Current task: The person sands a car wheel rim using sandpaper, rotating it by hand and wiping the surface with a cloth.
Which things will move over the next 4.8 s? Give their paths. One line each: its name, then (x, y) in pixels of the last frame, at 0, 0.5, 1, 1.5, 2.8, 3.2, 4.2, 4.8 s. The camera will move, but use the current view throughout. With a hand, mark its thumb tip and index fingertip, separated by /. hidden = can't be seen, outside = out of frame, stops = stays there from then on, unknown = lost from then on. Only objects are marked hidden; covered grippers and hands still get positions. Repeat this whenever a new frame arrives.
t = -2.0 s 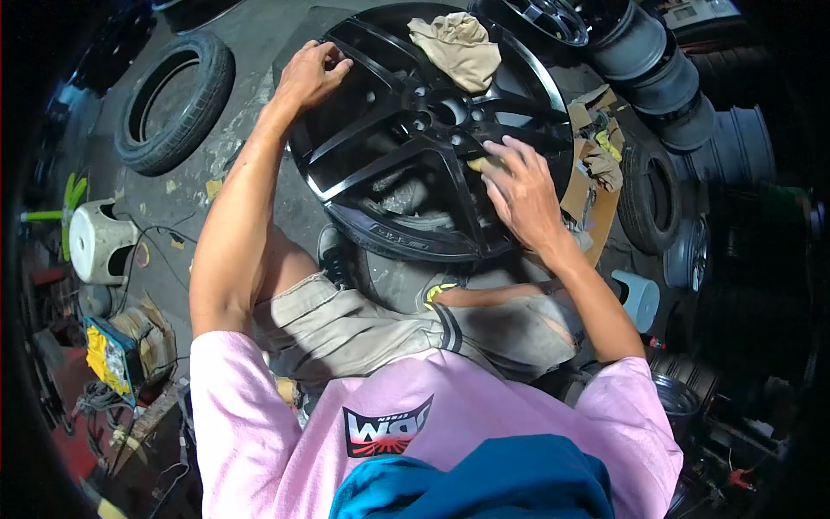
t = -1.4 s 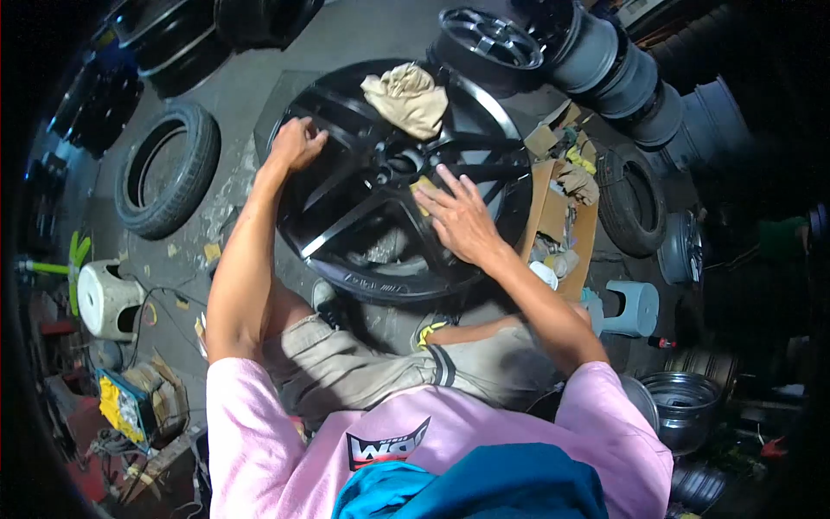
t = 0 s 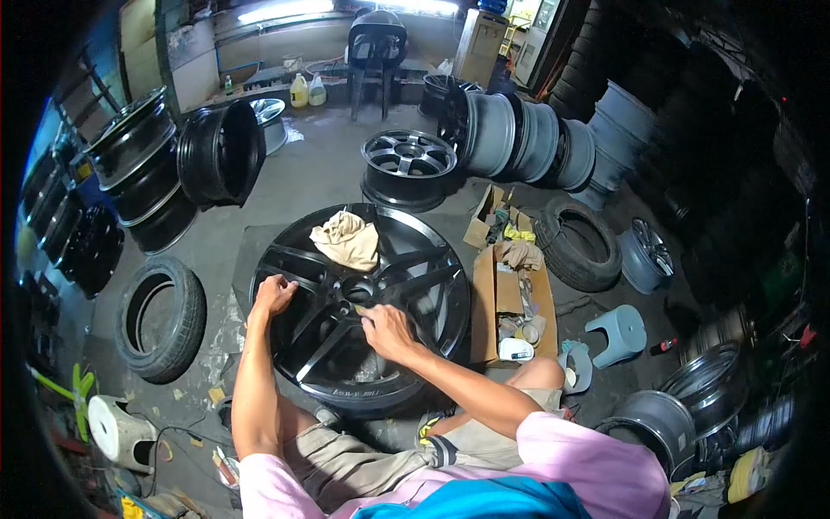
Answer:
yellow sandpaper piece: (364, 313) (397, 322) (427, 354) (429, 357) (404, 329) (397, 312) (404, 349) (368, 298)
left hand: (295, 283)/(285, 287) (296, 278)/(288, 278) (288, 280)/(279, 283) (296, 285)/(288, 287) (287, 282)/(281, 288) (276, 282)/(272, 289) (284, 281)/(283, 293) (284, 285)/(279, 294)
right hand: (364, 319)/(363, 312) (416, 327)/(403, 314) (447, 363)/(432, 361) (445, 379)/(432, 364) (421, 349)/(413, 339) (415, 332)/(407, 324) (406, 354)/(404, 351) (364, 301)/(364, 295)

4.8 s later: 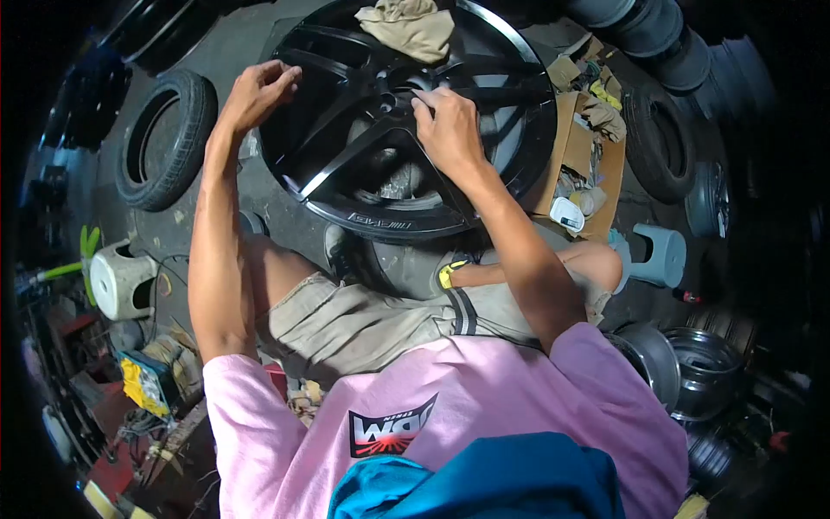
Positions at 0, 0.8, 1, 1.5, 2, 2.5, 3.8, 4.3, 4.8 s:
yellow sandpaper piece: (423, 99) (440, 197) (403, 135) (441, 188) (454, 206) (429, 159) (326, 174) (322, 180) (319, 176)
left hand: (299, 71)/(291, 85) (334, 85)/(324, 92) (356, 108)/(329, 99) (354, 163)/(328, 96) (336, 147)/(319, 94) (315, 134)/(300, 100) (300, 100)/(287, 90) (309, 96)/(297, 87) (306, 97)/(296, 94)
right hand: (416, 102)/(417, 93) (454, 223)/(445, 197) (418, 164)/(410, 141) (438, 198)/(445, 181) (446, 203)/(457, 187) (411, 155)/(439, 151) (330, 186)/(352, 146) (331, 185)/(346, 152) (341, 175)/(338, 159)

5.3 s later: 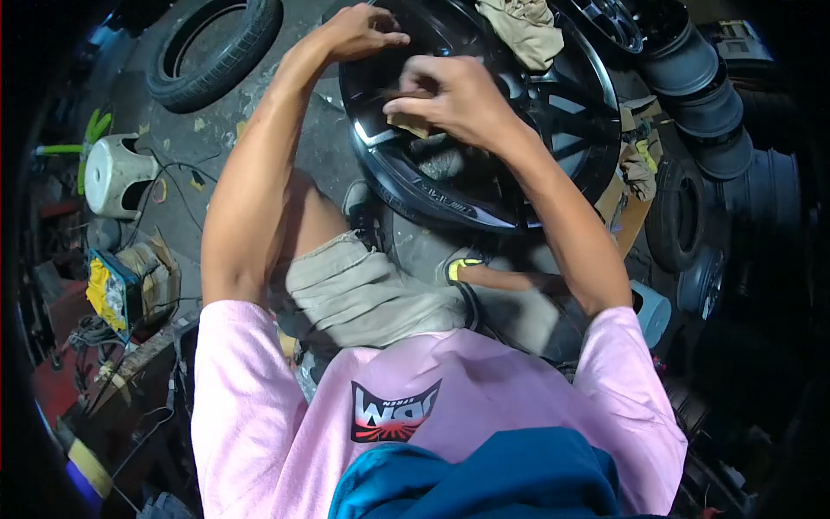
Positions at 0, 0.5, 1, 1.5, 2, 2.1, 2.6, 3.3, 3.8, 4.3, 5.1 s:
yellow sandpaper piece: (409, 123) (408, 173) (392, 170) (366, 157) (463, 195) (491, 215) (463, 218) (425, 200) (504, 226) (552, 257) (551, 249)
beige wiping cloth: (523, 30) (523, 30) (523, 30) (523, 30) (523, 30) (523, 30) (523, 30) (529, 39) (509, 25) (517, 112) (525, 69)
left hand: (405, 42)/(390, 33) (410, 40)/(394, 29) (412, 39)/(397, 31) (415, 40)/(399, 33) (412, 46)/(397, 40) (408, 46)/(394, 41) (487, 61)/(481, 8) (528, 55)/outside (518, 43)/(514, 22) (536, 131)/(535, 86) (532, 86)/(549, 47)
right hand: (392, 107)/(417, 92) (404, 192)/(416, 167) (400, 184)/(402, 175) (377, 166)/(374, 164) (469, 211)/(468, 202) (491, 226)/(491, 216) (459, 236)/(459, 216) (436, 227)/(435, 202) (495, 246)/(501, 224) (556, 271)/(558, 262) (542, 269)/(548, 258)

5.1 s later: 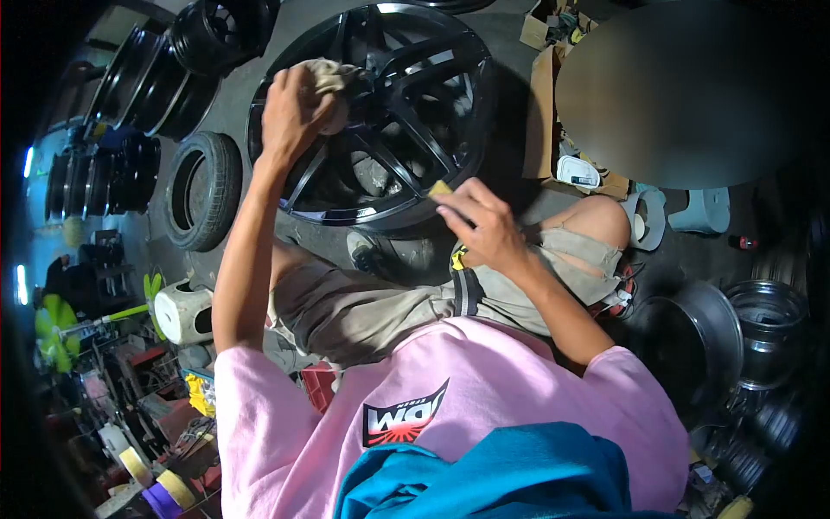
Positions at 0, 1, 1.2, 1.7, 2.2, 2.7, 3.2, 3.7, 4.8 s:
yellow sandpaper piece: (441, 192) (423, 199) (461, 191) (461, 166) (473, 168) (432, 153) (394, 117) (415, 178) hidden
beige wiping cloth: (324, 88) (334, 93) (334, 88) (335, 93) (335, 93) (343, 90) (348, 89) (342, 87) (319, 93)
left hand: (328, 96)/(312, 65) (342, 98)/(315, 70) (349, 105)/(337, 94) (415, 172)/(406, 171) (408, 157)/(391, 162) (355, 101)/(338, 80) (352, 93)/(338, 72) (371, 107)/(355, 92) (285, 92)/(277, 98)
right hand: (446, 214)/(443, 201) (430, 216)/(422, 203) (463, 210)/(459, 197) (458, 179)/(456, 167) (467, 180)/(468, 173) (432, 172)/(421, 155) (409, 132)/(386, 115) (417, 190)/(416, 176) (427, 62)/(437, 62)

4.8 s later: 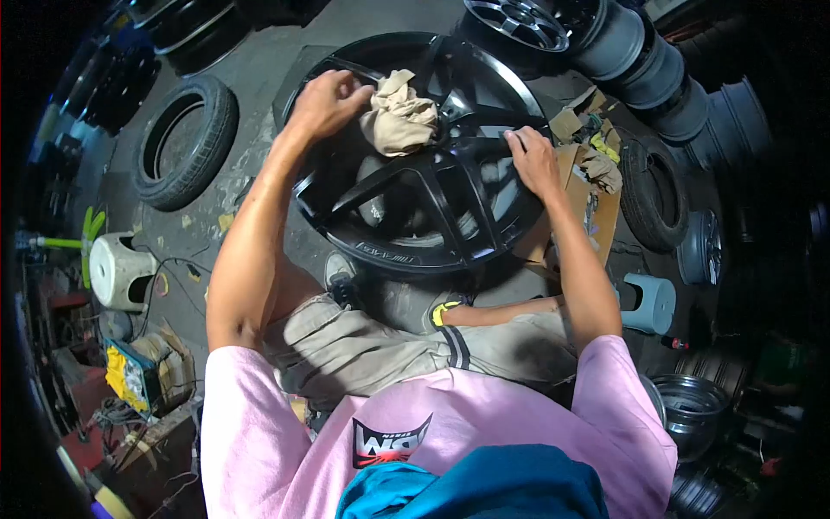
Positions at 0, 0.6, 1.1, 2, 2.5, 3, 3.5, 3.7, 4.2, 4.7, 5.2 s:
yellow sandpaper piece: hidden hidden hidden (417, 257) (485, 218) (447, 236) (404, 257) (416, 240) (400, 286) (406, 223) (407, 219)
left hand: (370, 90)/(351, 91) (324, 184)/(306, 204) (312, 157)/(302, 165) (358, 124)/(336, 131) (352, 131)/(326, 144) (362, 131)/(328, 146) (382, 139)/(359, 141) stops
right hand: (509, 135)/(512, 137) (510, 128)/(513, 131) (506, 147)/(506, 146) (423, 278)/(416, 258) (477, 234)/(480, 227) (425, 245)/(429, 247) (416, 270)/(411, 255) (418, 253)/(421, 242) (404, 288)/(403, 278) (395, 254)/(408, 227) (420, 206)/(429, 194)

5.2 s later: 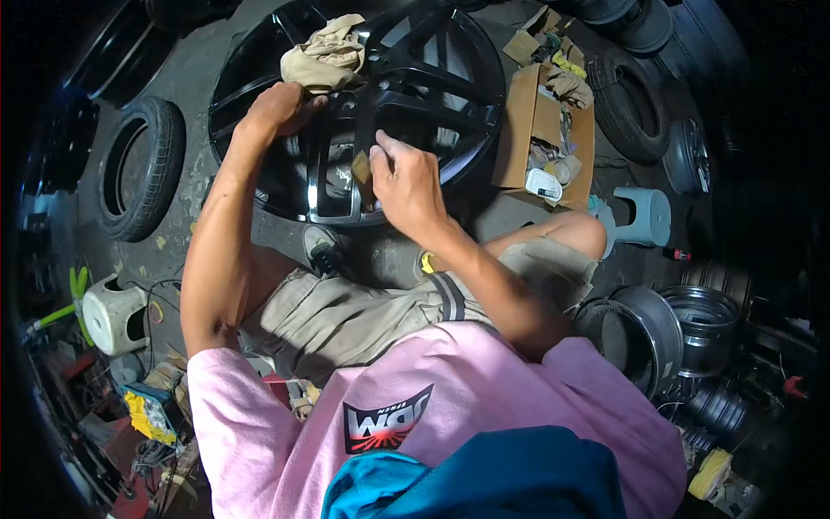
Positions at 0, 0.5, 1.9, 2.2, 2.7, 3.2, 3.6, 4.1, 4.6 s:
yellow sandpaper piece: (362, 169) (347, 174) (388, 105) (466, 130) (474, 133) (447, 127) (517, 107) (488, 136) (492, 156)
right hand: (372, 152)/(380, 137) (354, 205)/(355, 169) (376, 114)/(392, 96) (462, 134)/(474, 110) (467, 136)/(491, 113) (438, 128)/(441, 101) (513, 99)/(516, 86) (491, 139)/(479, 123) (503, 147)/(492, 137)

